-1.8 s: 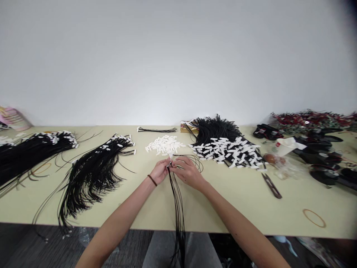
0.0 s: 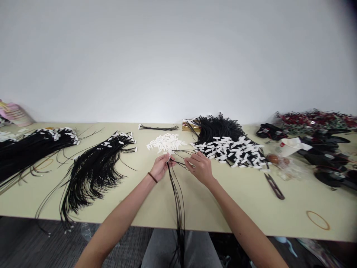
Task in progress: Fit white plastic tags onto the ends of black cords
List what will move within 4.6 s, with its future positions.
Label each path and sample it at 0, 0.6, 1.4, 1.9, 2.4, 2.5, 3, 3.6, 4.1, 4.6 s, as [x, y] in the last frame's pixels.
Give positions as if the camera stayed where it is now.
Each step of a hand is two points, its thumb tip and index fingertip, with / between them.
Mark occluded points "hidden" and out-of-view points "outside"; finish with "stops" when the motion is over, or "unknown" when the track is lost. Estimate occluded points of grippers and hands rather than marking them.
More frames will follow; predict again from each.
left hand: [170, 153]/[171, 158] [171, 153]/[171, 158] [171, 153]/[172, 158] [171, 154]/[172, 159] [177, 159]/[177, 163] [178, 159]/[177, 164] [178, 160]/[178, 165] [175, 157]/[175, 161] [173, 156]/[173, 161] [173, 155]/[173, 159]
right hand: [186, 160]/[186, 163] [186, 159]/[186, 162] [186, 159]/[186, 163] [186, 158]/[186, 163] [185, 162]/[184, 164] [184, 163]/[183, 166] [184, 163]/[182, 166] [180, 165]/[174, 165] [208, 147]/[205, 146] [189, 157]/[189, 163]

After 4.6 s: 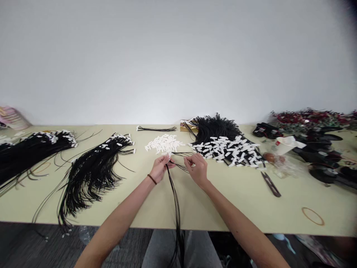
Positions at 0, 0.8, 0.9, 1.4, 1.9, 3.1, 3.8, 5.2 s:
left hand: [170, 156]/[171, 160] [171, 156]/[171, 160] [173, 157]/[172, 161] [176, 161]/[176, 166] [174, 159]/[174, 163] [171, 156]/[173, 159] stops
right hand: [186, 158]/[187, 163] [185, 157]/[186, 163] [184, 158]/[184, 163] [181, 163]/[181, 167] [181, 162]/[178, 158] [174, 168]/[170, 168] [212, 143]/[209, 141] [183, 162]/[181, 163]

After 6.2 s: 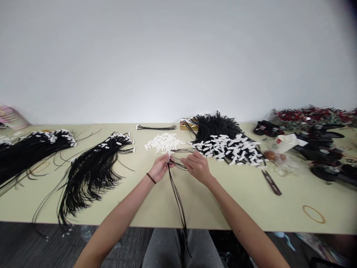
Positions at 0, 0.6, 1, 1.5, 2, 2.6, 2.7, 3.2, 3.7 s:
left hand: [170, 154]/[171, 158] [170, 154]/[171, 158] [170, 154]/[171, 159] [170, 154]/[171, 159] [170, 154]/[171, 159] [172, 156]/[173, 160] [172, 156]/[173, 160] [174, 158]/[175, 162] [175, 158]/[176, 164]

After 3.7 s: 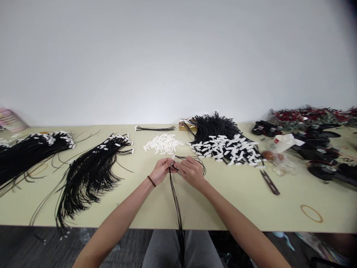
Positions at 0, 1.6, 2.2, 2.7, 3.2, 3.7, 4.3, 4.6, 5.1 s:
left hand: [173, 159]/[175, 165] [169, 156]/[171, 160] [167, 154]/[170, 158] [168, 154]/[170, 158] [167, 154]/[169, 158] [167, 155]/[169, 158] [171, 158]/[173, 163] [172, 160]/[174, 164] [168, 155]/[170, 158]
right hand: [178, 165]/[177, 167] [206, 145]/[201, 142] [183, 159]/[182, 160] [182, 161]/[181, 162] [182, 161]/[181, 163] [182, 159]/[184, 165] [178, 163]/[176, 165] [178, 163]/[176, 166] [176, 166]/[170, 164]

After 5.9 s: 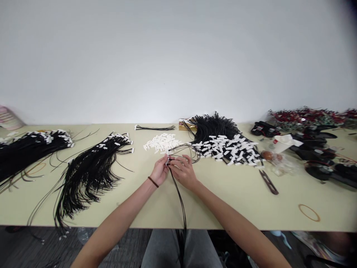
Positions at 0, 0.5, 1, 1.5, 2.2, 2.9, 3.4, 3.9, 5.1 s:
bunch of black cords with white plastic tag: [170, 170] [170, 168] [170, 164] [171, 167] [172, 168] [173, 170] [171, 169] [171, 170] [175, 164]
left hand: [168, 153]/[172, 157] [167, 153]/[170, 156] [165, 153]/[168, 157] [169, 153]/[171, 158] [171, 155]/[173, 160] [174, 158]/[175, 163] [171, 156]/[173, 160] [172, 157]/[173, 162] [169, 155]/[172, 160]
right hand: [172, 167]/[169, 167] [178, 162]/[174, 162] [210, 143]/[206, 141] [180, 161]/[179, 162] [180, 161]/[178, 162] [179, 162]/[178, 165] [173, 170]/[168, 170] [173, 170]/[169, 171] unknown

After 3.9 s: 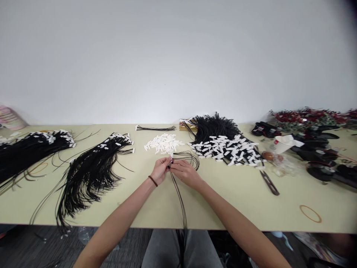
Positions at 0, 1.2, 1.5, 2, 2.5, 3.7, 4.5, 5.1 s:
bunch of black cords with white plastic tag: [171, 170] [175, 164] [173, 163] [174, 164] [174, 164] [175, 166] [174, 159] [176, 158]
left hand: [173, 157]/[174, 162] [170, 155]/[172, 160] [168, 154]/[171, 158] [171, 155]/[174, 160] [171, 155]/[174, 160] [175, 159]/[175, 164] [166, 152]/[170, 156] [167, 153]/[170, 156]

